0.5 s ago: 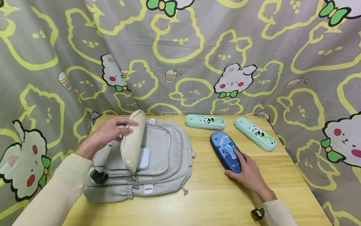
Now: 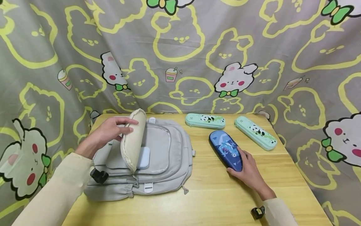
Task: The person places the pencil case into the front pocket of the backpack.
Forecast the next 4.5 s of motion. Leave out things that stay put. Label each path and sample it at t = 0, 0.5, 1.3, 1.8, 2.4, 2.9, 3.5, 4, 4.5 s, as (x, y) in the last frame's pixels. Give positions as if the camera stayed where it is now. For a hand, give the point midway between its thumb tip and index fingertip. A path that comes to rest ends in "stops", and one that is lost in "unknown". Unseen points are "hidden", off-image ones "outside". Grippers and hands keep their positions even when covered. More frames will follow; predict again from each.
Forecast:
dark blue pencil case: (226, 151) (220, 145) (202, 140) (190, 138) (177, 137) (171, 137) (166, 137) (161, 137) (158, 138)
right hand: (234, 158) (229, 152) (211, 145) (200, 144) (187, 142) (182, 141) (176, 141) (171, 140) (166, 140)

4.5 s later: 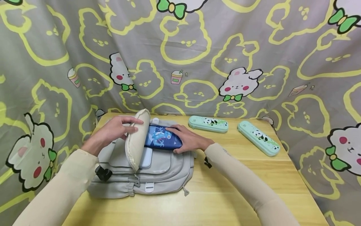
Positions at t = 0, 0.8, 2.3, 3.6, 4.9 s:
right hand: (169, 140) (176, 140) (173, 140) (158, 139) (163, 138)

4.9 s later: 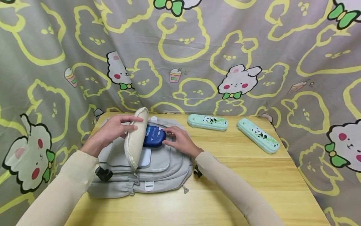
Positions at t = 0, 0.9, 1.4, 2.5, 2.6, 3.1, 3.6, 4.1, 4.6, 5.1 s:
right hand: (162, 137) (155, 137) (153, 136) (158, 136) (160, 136) (174, 135) (190, 130) (204, 125) (211, 123) (214, 123)

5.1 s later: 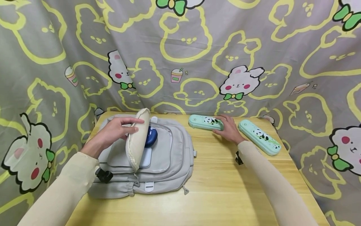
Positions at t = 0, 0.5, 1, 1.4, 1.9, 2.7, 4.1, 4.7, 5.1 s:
mint green panda pencil case: (208, 123) (208, 123) (208, 123) (209, 124) (211, 126) (217, 130) (202, 140) (192, 147) (187, 150)
right hand: (215, 124) (218, 125) (219, 124) (219, 126) (222, 129) (229, 133) (215, 144) (207, 149) (201, 151)

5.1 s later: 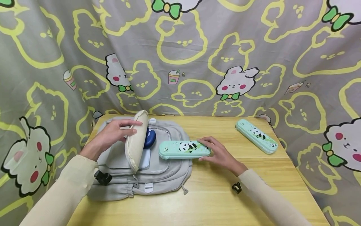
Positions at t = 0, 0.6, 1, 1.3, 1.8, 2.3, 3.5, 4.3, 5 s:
mint green panda pencil case: (184, 149) (177, 151) (172, 153) (171, 154) (167, 155) (164, 156) (158, 156) stops
right hand: (199, 151) (192, 152) (187, 154) (186, 154) (182, 156) (178, 157) (169, 158) (168, 159) (175, 161)

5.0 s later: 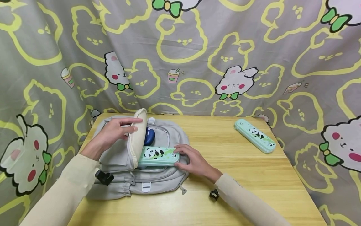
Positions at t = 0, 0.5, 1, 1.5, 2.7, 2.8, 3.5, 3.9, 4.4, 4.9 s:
left hand: (139, 125) (142, 124) (142, 125) (142, 124) (148, 122) (148, 122) (147, 125) (146, 126) stops
right hand: (174, 160) (170, 160) (164, 159) (161, 159) (167, 157) stops

